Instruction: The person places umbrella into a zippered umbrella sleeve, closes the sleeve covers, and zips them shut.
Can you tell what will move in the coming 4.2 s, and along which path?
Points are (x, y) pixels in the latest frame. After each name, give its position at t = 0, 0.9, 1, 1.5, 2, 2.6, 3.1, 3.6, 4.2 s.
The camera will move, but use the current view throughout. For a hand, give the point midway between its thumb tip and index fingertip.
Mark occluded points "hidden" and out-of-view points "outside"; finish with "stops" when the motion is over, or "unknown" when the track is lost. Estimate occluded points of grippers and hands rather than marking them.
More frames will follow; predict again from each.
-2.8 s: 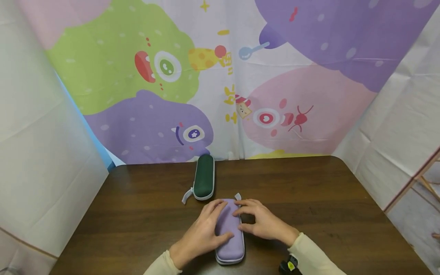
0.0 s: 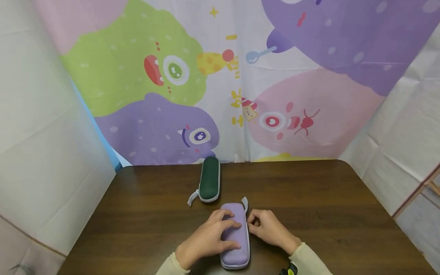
right hand: (245, 222) (246, 224) (247, 225) (247, 226) (247, 228) (248, 230) (247, 232) (248, 236) (249, 240)

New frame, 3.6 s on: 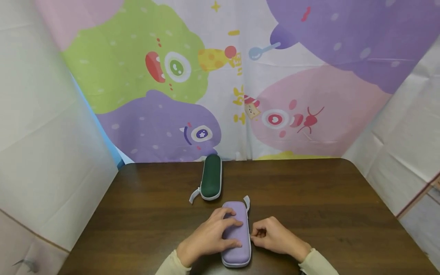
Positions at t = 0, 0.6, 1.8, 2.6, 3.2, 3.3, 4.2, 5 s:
left hand: (239, 229) (239, 229) (237, 233) (237, 233) (238, 234) (240, 234) (238, 232) (228, 222)
right hand: (250, 234) (251, 239) (252, 239) (252, 246) (253, 252) (255, 251) (259, 231) (244, 211)

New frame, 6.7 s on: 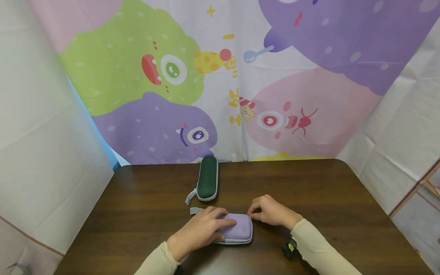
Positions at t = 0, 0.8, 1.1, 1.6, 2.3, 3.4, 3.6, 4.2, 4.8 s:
right hand: (245, 213) (248, 216) (249, 217) (249, 218) (251, 220) (253, 224) (253, 225) stops

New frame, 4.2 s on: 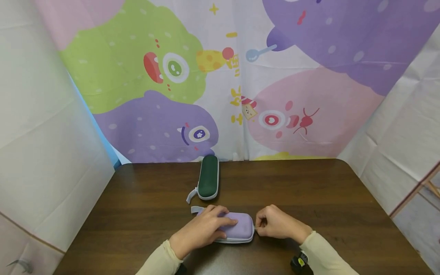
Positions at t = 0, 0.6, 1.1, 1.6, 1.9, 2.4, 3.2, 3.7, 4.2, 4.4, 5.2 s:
purple zippered umbrella case: (227, 228) (227, 227) (227, 227) (226, 227) (227, 226) (229, 230) (231, 235) stops
left hand: (229, 225) (230, 225) (230, 225) (230, 225) (231, 223) (226, 228) (227, 230) (237, 232) (240, 234) stops
right hand: (255, 226) (255, 227) (255, 229) (256, 233) (256, 228) (253, 218) (240, 204) stops

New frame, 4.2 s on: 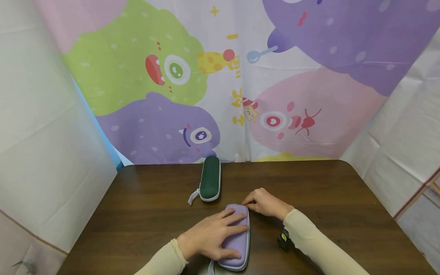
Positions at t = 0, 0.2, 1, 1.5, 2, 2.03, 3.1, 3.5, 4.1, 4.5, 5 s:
right hand: (240, 202) (241, 202) (243, 204) (246, 208) (249, 211) (249, 211) (250, 218) (251, 220) (251, 222) (251, 224) (251, 228)

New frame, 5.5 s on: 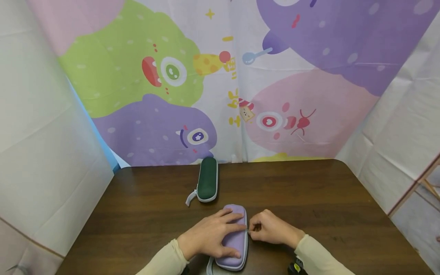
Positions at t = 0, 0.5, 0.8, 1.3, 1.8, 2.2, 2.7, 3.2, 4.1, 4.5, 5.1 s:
purple zippered umbrella case: (232, 237) (232, 237) (232, 237) (232, 237) (232, 237) (232, 237) (232, 237) (232, 236) (225, 242) (218, 240) (213, 236)
right hand: (248, 230) (248, 233) (248, 235) (248, 237) (248, 239) (248, 241) (247, 243) (249, 244) (236, 230) (229, 224) (223, 218)

